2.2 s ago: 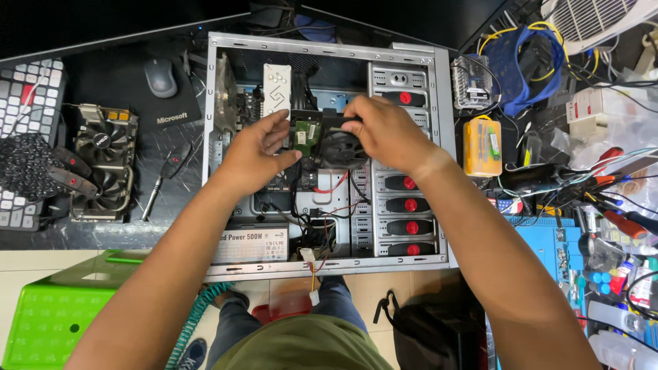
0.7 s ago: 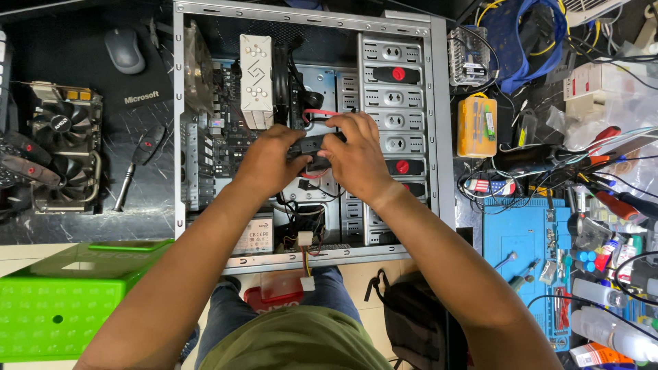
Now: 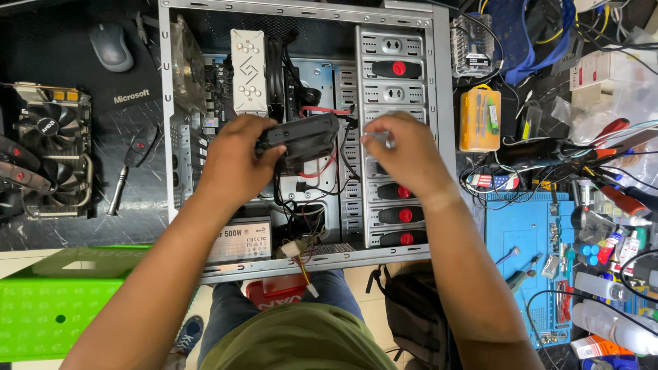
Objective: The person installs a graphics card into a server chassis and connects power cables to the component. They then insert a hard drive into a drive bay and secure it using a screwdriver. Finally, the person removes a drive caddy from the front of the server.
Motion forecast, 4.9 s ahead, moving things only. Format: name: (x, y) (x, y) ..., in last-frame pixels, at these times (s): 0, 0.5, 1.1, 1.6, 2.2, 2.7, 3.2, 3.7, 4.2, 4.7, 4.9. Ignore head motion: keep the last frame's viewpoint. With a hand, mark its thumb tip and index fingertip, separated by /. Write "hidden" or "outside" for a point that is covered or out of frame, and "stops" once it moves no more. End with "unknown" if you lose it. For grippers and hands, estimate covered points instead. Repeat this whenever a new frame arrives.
hard drive in black fan caddy: (300, 138) (293, 81) (309, 133) (297, 154) (261, 157) (322, 120) (330, 132) (328, 127) (330, 121) (329, 109) (330, 102)
power cable with white Molex connectors: (299, 263) (310, 257) (305, 182) (302, 236) stops
red SATA cable: (327, 111) (327, 111) (327, 111) (324, 108) (313, 126) (313, 170) (320, 165) (328, 160) stops
left hand: (280, 151)/(275, 124) (269, 103)/(261, 67) (286, 147)/(278, 119) (275, 172)/(268, 147) (237, 174)/(227, 142) (295, 135)/(291, 105) (310, 146)/(299, 124) (309, 137)/(302, 118) (310, 133)/(302, 115) (311, 124)/(301, 103) (310, 118)/(299, 102)
right hand: (366, 141)/(364, 133) (306, 239)/(294, 235) (306, 201)/(304, 188) (343, 117)/(340, 114) (334, 166)/(325, 135) (318, 192)/(313, 168) (296, 203)/(307, 180) (294, 207)/(300, 181) (293, 191)/(315, 155) (294, 187)/(315, 139) (286, 177)/(320, 138)

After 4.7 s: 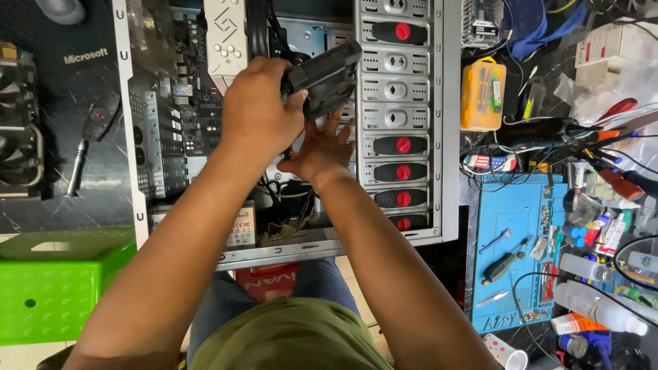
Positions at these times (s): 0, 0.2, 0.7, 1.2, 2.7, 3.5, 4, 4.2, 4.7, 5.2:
hard drive in black fan caddy: (322, 78) (324, 70) (322, 71) (323, 84) (318, 113) (318, 105) (317, 113) stops
left hand: (301, 96)/(289, 70) (300, 88)/(287, 69) (301, 88)/(287, 68) (300, 101)/(290, 74) (290, 120)/(294, 93) (292, 113)/(291, 86) (293, 118)/(292, 93) (294, 121)/(294, 97) stops
right hand: (281, 168)/(306, 114) (272, 157)/(311, 113) (275, 155)/(314, 110) (272, 175)/(290, 152) (281, 176)/(285, 168) (259, 174)/(272, 150) (270, 186)/(261, 160) (273, 191)/(262, 163) (260, 179)/(256, 169) (258, 179)/(255, 182)

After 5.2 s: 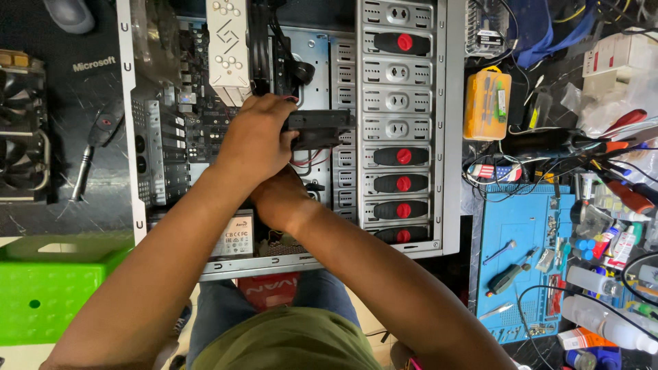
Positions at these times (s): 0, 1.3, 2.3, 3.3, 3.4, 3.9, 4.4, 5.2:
hard drive in black fan caddy: (318, 127) (305, 124) (292, 125) (288, 130) (288, 132) (287, 132) (286, 129) (295, 126)
left hand: (292, 133)/(296, 107) (288, 131)/(291, 104) (250, 143)/(248, 139) (248, 135)/(252, 129) (243, 135)/(251, 130) (237, 133)/(249, 131) (236, 131)/(246, 133) (277, 132)/(274, 106)
right hand: (257, 188)/(254, 191) (326, 142)/(325, 112) (327, 142)/(323, 110) (327, 142)/(317, 117) (328, 139)/(318, 116) (326, 133)/(326, 118) (325, 127)/(315, 117) (330, 122)/(320, 115)

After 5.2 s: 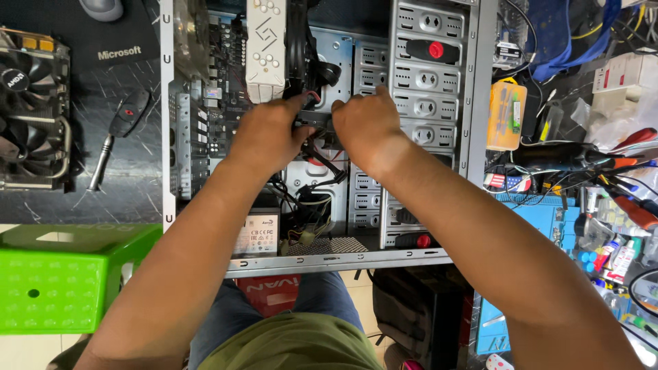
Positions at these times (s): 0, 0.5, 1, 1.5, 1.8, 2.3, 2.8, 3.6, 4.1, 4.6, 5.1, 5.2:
hard drive in black fan caddy: (323, 126) (336, 130) (348, 131) (349, 132) (352, 131) (352, 132) (354, 131) (356, 126) (352, 128) stops
left hand: (307, 131)/(304, 105) (325, 140)/(326, 108) (326, 136)/(327, 111) (326, 138)/(328, 112) (333, 134)/(335, 107) (333, 136)/(333, 111) (334, 134)/(334, 109) (340, 128)/(332, 111) (330, 133)/(328, 107) (328, 133)/(328, 107) (325, 138)/(325, 115) (325, 136)/(326, 112)
right hand: (357, 125)/(347, 117) (361, 137)/(351, 112) (484, 96)/(484, 92) (477, 96)/(483, 89) (475, 96)/(483, 88) stops

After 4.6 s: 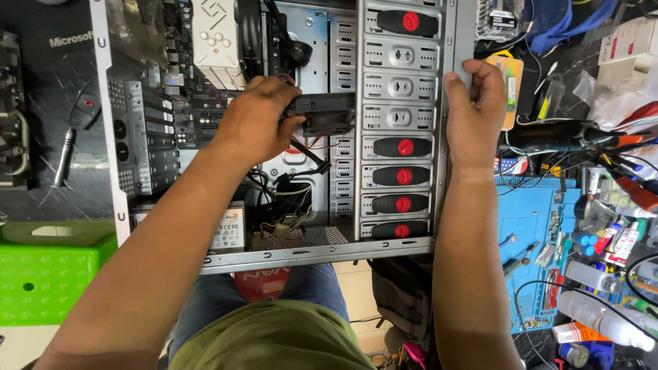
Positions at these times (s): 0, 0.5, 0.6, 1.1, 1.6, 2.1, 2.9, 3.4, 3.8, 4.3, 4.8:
hard drive in black fan caddy: (322, 113) (321, 116) (321, 116) (337, 119) (350, 115) (341, 113) (341, 112) (342, 114) (341, 110) (342, 117) (342, 117)
left hand: (298, 120)/(297, 91) (295, 125)/(294, 100) (295, 123)/(294, 97) (320, 125)/(320, 104) (347, 128)/(352, 106) (327, 104)/(315, 107) (332, 94)/(319, 107) (328, 98)/(320, 113) (330, 91)/(318, 108) (218, 130)/(224, 115) (121, 147)/(105, 116)
right hand: (454, 77)/(464, 66) (451, 77)/(462, 66) (451, 76)/(462, 66) (457, 76)/(463, 65) (459, 77)/(467, 67) (476, 87)/(451, 89) (471, 78)/(444, 92) (467, 76)/(445, 92) (467, 76)/(446, 94) (420, 140)/(427, 108) (422, 136)/(427, 111)

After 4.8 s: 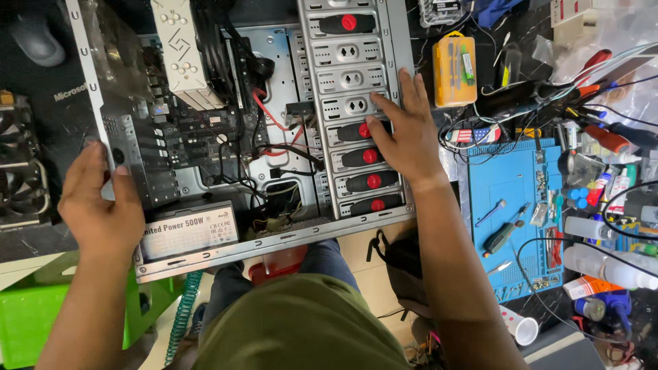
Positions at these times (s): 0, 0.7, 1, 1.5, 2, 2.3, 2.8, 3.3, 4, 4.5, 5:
open silver computer case: (255, 106) (251, 105) (248, 101) (282, 104) (258, 117) stops
black drive lock clip with red knob: (87, 146) (87, 146) (87, 146) (87, 146) (87, 146) (87, 146) (93, 144) (29, 195) (291, 137) (344, 108) (355, 108)
left hand: (117, 170)/(101, 146) (118, 200)/(121, 204) (122, 232)/(133, 223) (164, 231)/(162, 226) (100, 235)/(101, 229) (124, 281)/(125, 275) (116, 346)/(124, 339) (21, 230)/outside (271, 133)/(272, 116) (329, 107)/(337, 98) (337, 106)/(346, 106)
right hand: (371, 118)/(372, 96) (420, 166)/(413, 157) (411, 176)/(413, 170) (402, 167)/(392, 163) (372, 117)/(371, 113) (44, 186)/(45, 187) (108, 141)/(104, 137) (53, 201)/(57, 187) (295, 118)/(288, 130) (349, 117)/(341, 110) (358, 109)/(356, 98)

